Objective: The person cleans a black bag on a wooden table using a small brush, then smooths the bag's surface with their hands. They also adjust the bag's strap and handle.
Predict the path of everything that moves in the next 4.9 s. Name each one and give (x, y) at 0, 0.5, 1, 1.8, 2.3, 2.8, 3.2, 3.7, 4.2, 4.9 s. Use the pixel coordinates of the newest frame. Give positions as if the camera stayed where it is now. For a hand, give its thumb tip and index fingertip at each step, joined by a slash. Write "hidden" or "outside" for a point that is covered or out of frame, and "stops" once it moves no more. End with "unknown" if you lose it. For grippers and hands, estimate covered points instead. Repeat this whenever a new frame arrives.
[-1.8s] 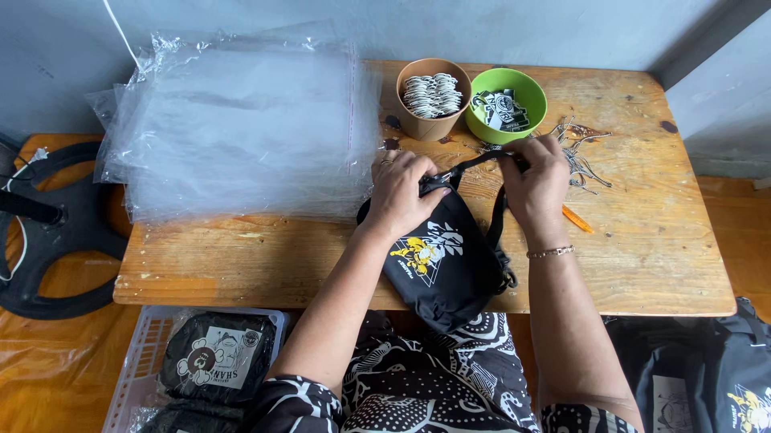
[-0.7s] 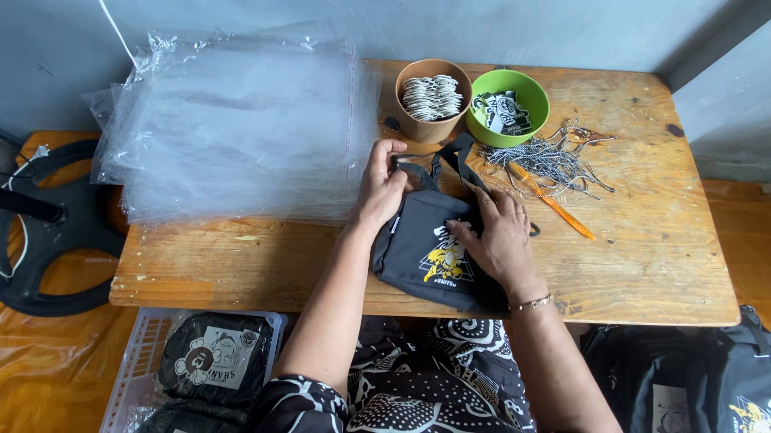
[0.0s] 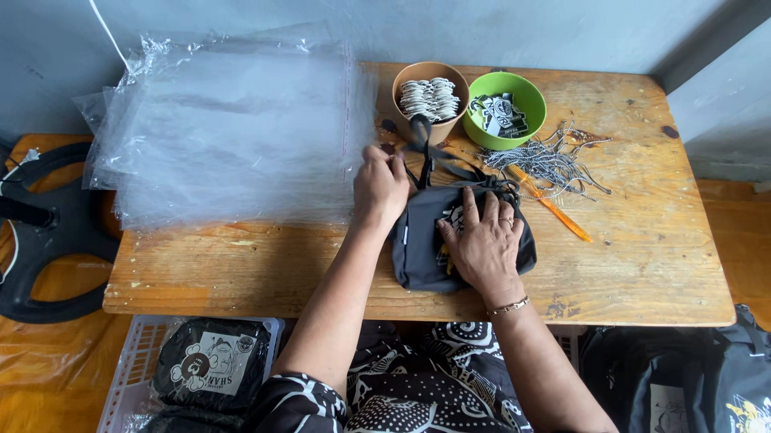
black printed bag with strap: (458, 238) (456, 248) (427, 259) (436, 249) (441, 241) (451, 235) stops
orange toothbrush: (549, 204) (549, 204) (549, 204) (549, 204) (538, 205) (523, 219) (412, 229) (441, 226) (462, 240) (524, 200)
left hand: (398, 156)/(387, 158) (446, 163)/(441, 149) (405, 174)/(398, 169) (443, 235)/(430, 199) (441, 233)/(432, 197) (449, 226)/(432, 193) (446, 227)/(407, 179) (449, 222)/(417, 182) (440, 215)/(420, 187) (437, 226)/(419, 190)
right hand: (438, 223)/(466, 190) (431, 191)/(458, 187) (501, 166)/(508, 150) (468, 214)/(467, 210) (545, 213)/(548, 204) (541, 228)/(539, 219) (440, 232)/(440, 229) (471, 242)/(465, 238) (486, 246)/(489, 238) (532, 212)/(538, 211)

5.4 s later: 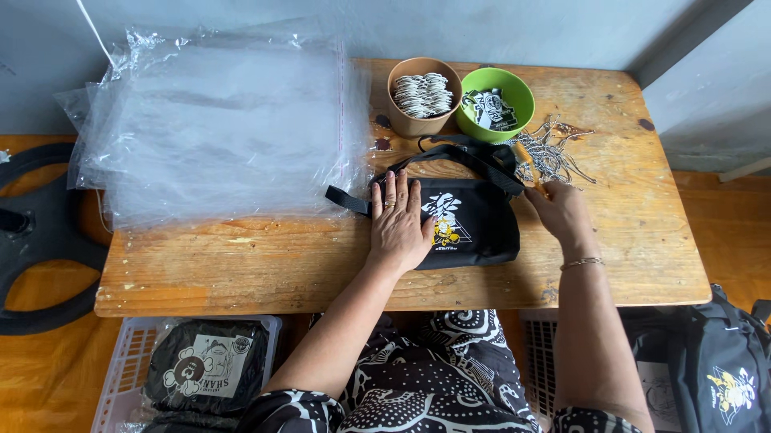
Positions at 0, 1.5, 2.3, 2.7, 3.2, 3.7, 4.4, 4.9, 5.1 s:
orange toothbrush: (534, 178) (503, 253) (428, 255) (519, 251) (513, 211) (506, 194) (425, 213) (455, 222) (427, 252)
left hand: (436, 219)/(416, 183) (437, 203)/(428, 186) (419, 197)/(423, 186) (444, 220)/(424, 187) (455, 248)/(422, 184) (453, 249)/(422, 183) (431, 209)/(402, 166) stops
right hand: (528, 190)/(534, 189) (515, 266)/(504, 252) (442, 266)/(424, 260) (539, 264)/(531, 253) (526, 220)/(521, 213) (520, 202)/(514, 193) (437, 223)/(424, 216) (466, 234)/(453, 224) (448, 260)/(431, 255)

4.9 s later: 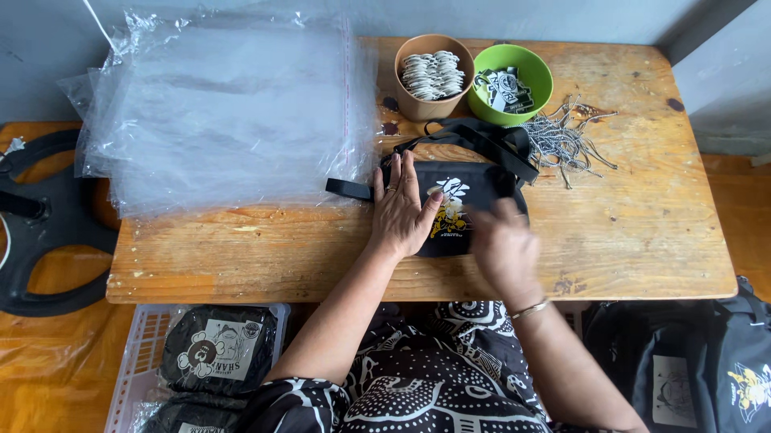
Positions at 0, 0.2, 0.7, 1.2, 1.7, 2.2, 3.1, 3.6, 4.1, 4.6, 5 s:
orange toothbrush: (465, 212) (435, 244) (446, 242) (502, 203) (513, 194) (540, 229) (456, 255) (589, 241) (609, 215) (609, 204) (609, 207)
left hand: (442, 195)/(410, 155) (437, 192)/(407, 153) (439, 194)/(413, 156) (437, 194)/(411, 156) (443, 193)/(417, 158) (451, 198)/(425, 166) (452, 196)/(419, 164) (451, 199)/(420, 162) (449, 201)/(420, 162) (446, 181)/(433, 150) (442, 186)/(441, 176)
right hand: (476, 223)/(463, 214) (457, 251)/(440, 246) (469, 251)/(451, 247) (522, 220)/(508, 205) (527, 208)/(517, 195) (558, 243)/(551, 232) (480, 271)/(457, 258) (584, 247)/(585, 229) (611, 232)/(616, 213) (577, 194)/(587, 176) (468, 162)/(455, 140)

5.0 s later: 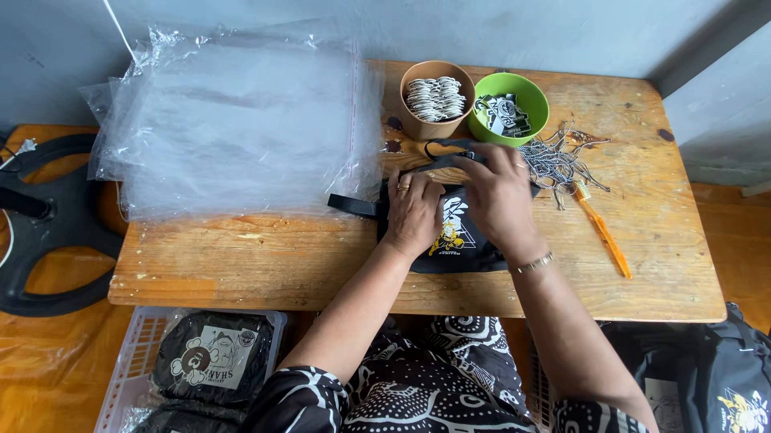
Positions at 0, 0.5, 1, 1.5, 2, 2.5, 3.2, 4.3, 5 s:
left hand: (442, 203)/(441, 193) (439, 209)/(439, 205) (441, 213)/(443, 207) (438, 207)/(430, 198) (435, 205)/(421, 185) (443, 198)/(421, 189) (437, 191)/(417, 190) (437, 191)/(417, 192) (433, 187)/(412, 184)
right hand: (467, 182)/(456, 160) (441, 167)/(431, 166) (432, 178)/(416, 158) (445, 182)/(445, 179) (450, 183)/(445, 178) (450, 181)/(434, 175) (464, 188)/(450, 189) (459, 209)/(464, 196) (456, 206)/(466, 194)

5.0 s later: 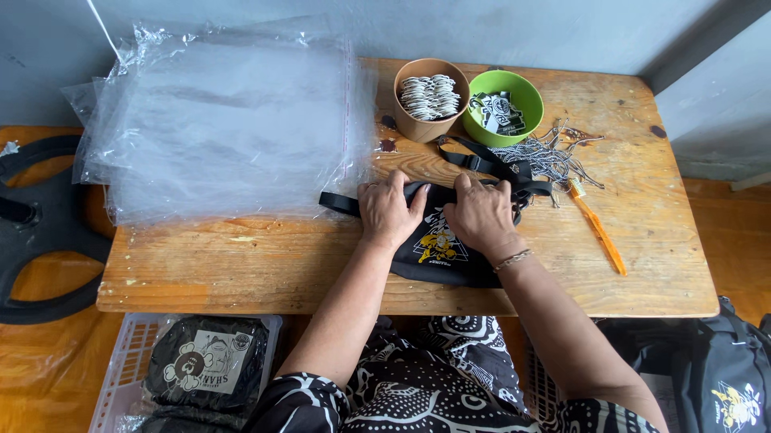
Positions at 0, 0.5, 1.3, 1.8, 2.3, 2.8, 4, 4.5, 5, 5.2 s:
left hand: (429, 188)/(407, 185) (453, 206)/(456, 186) (468, 220)/(455, 199) (472, 221)/(458, 197) (475, 222)/(463, 201) (474, 219)/(465, 201) (477, 226)/(474, 208) (471, 217)/(471, 207) (464, 224)/(462, 196) (462, 224)/(459, 202)
right hand: (452, 206)/(461, 195) (455, 209)/(458, 186) (518, 186)/(543, 177) (513, 193)/(541, 162) (476, 206)/(479, 162) (462, 176)/(456, 159) (455, 166)/(447, 159) (457, 187)/(454, 181) (451, 194)/(454, 182) (457, 190)/(455, 177)

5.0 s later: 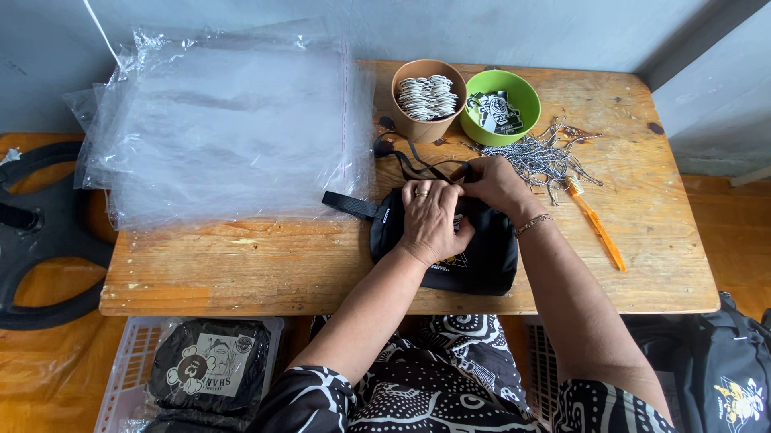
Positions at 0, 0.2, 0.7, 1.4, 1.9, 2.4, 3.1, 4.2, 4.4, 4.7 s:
left hand: (463, 222)/(461, 194) (461, 223)/(458, 200) (461, 212)/(462, 189) (466, 213)/(447, 208) (466, 212)/(447, 204) (465, 213)/(447, 205) (464, 210)/(449, 204) (468, 209)/(445, 205) stops
right hand: (450, 193)/(452, 180) (455, 188)/(453, 176) (470, 217)/(453, 205) (480, 225)/(475, 192) (465, 207)/(484, 217) (470, 211)/(461, 202) (422, 154)/(424, 151) (446, 179)/(448, 157) (459, 181)/(462, 169) (458, 202)/(463, 200)

